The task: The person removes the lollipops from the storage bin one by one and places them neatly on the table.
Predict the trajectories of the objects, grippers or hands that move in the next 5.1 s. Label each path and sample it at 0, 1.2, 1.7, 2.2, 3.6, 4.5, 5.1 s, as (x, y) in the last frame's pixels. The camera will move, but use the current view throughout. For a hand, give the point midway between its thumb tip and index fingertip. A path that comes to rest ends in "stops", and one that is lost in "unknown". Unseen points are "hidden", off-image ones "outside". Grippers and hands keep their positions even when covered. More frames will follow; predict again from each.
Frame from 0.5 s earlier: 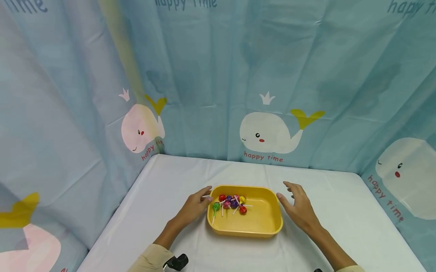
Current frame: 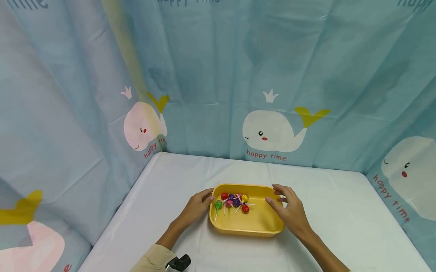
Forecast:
red lollipop: (245, 209) (245, 209) (244, 208) (246, 206) (261, 201) (288, 204) (306, 210)
right hand: (266, 194) (242, 206) (241, 208) (239, 209) (255, 204) (284, 204) (305, 211)

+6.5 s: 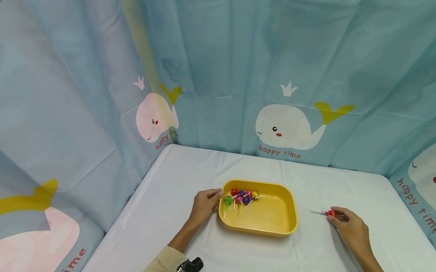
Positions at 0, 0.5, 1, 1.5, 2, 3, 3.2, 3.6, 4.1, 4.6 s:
right hand: (329, 214) (331, 213) (324, 207) (311, 201) (298, 198) (274, 198) (271, 198) (264, 197) (257, 196) (248, 196)

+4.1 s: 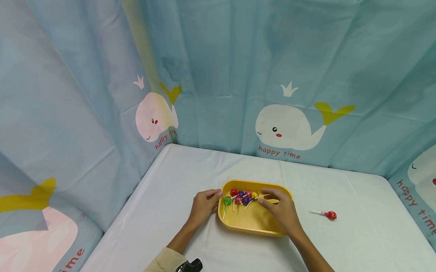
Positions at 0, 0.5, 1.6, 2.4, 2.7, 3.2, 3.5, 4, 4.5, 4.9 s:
purple lollipop: (246, 201) (246, 201) (246, 201) (245, 203) (248, 202) (255, 200) (260, 201) (267, 203) (273, 205) (280, 206)
right hand: (256, 197) (248, 197) (241, 204) (241, 207) (242, 205) (249, 202) (253, 201) (259, 204) (266, 206) (273, 205)

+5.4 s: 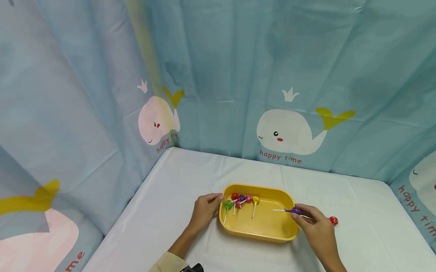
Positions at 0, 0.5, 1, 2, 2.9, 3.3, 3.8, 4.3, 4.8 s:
purple lollipop: (295, 211) (308, 213) (319, 218) (330, 228) (337, 231) stops
right hand: (290, 209) (303, 212) (316, 218) (328, 230) (335, 232) (336, 231) (334, 222) (318, 213) (302, 205)

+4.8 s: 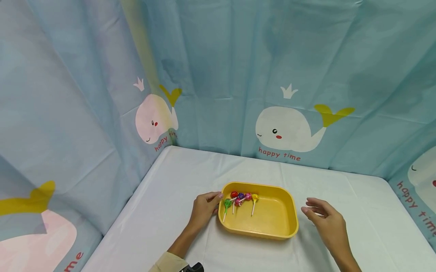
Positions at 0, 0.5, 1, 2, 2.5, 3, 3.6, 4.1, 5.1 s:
yellow lollipop: (255, 198) (255, 198) (255, 198) (255, 198) (255, 198) (255, 198) (255, 200) (256, 204) (263, 204)
right hand: (301, 203) (289, 199) (276, 198) (261, 197) (256, 198) (252, 199) (251, 201) (252, 207) (258, 206)

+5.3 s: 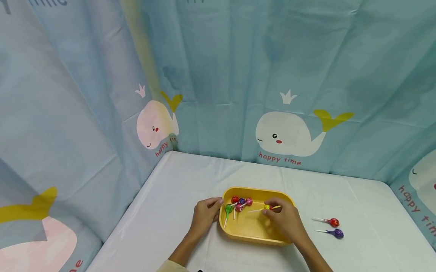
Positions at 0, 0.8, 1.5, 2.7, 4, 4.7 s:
yellow lollipop: (266, 208) (282, 210) (296, 215) (325, 228) (342, 244) (341, 243)
right hand: (260, 210) (276, 210) (290, 214) (322, 226) (343, 250) (342, 249)

